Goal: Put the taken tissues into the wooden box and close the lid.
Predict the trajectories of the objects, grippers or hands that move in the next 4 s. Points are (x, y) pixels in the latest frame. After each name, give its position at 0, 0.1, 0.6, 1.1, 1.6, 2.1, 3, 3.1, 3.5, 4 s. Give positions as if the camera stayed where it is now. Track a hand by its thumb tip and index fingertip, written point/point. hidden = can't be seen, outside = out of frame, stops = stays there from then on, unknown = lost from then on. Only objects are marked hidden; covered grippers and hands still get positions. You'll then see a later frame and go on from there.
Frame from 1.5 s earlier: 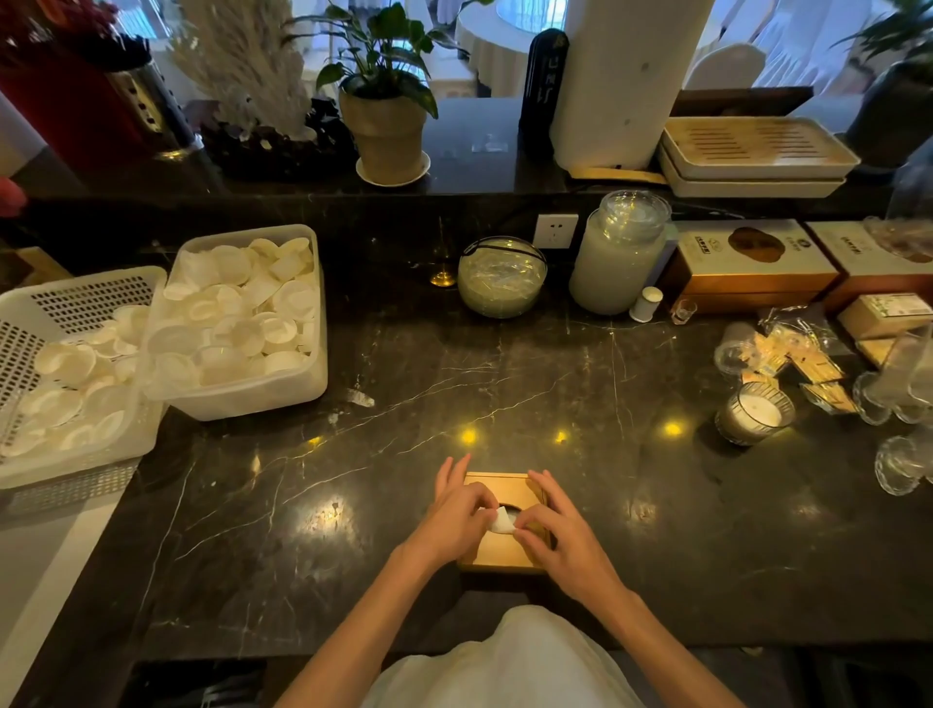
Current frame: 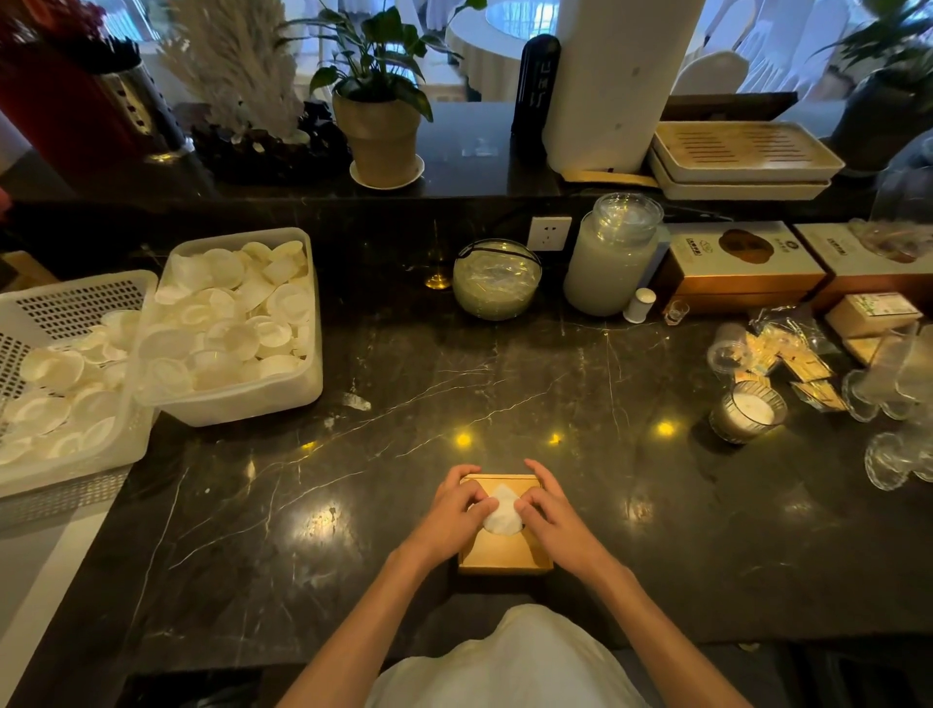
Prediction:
square wooden tissue box: (504, 524) (504, 525) (505, 525) (504, 525) (504, 524) (505, 524) (486, 461) (474, 422) (424, 333) (418, 329)
white tissue: (503, 511) (502, 512) (505, 513) (503, 511) (504, 511) (502, 511) (486, 449) (474, 411) (423, 322) (417, 318)
left hand: (496, 500)/(490, 512) (496, 499)/(490, 512) (500, 508)/(501, 520) (498, 504)/(491, 520) (499, 502)/(496, 519) (499, 498)/(492, 519) (442, 429)/(481, 433) (432, 393)/(470, 403) (386, 307)/(418, 316) (390, 308)/(385, 313)
right hand: (514, 502)/(512, 520) (515, 501)/(512, 517) (511, 508)/(509, 524) (512, 500)/(515, 524) (511, 504)/(510, 518) (513, 501)/(511, 518) (541, 424)/(507, 424) (526, 385)/(496, 388) (467, 299)/(439, 313) (449, 302)/(450, 313)

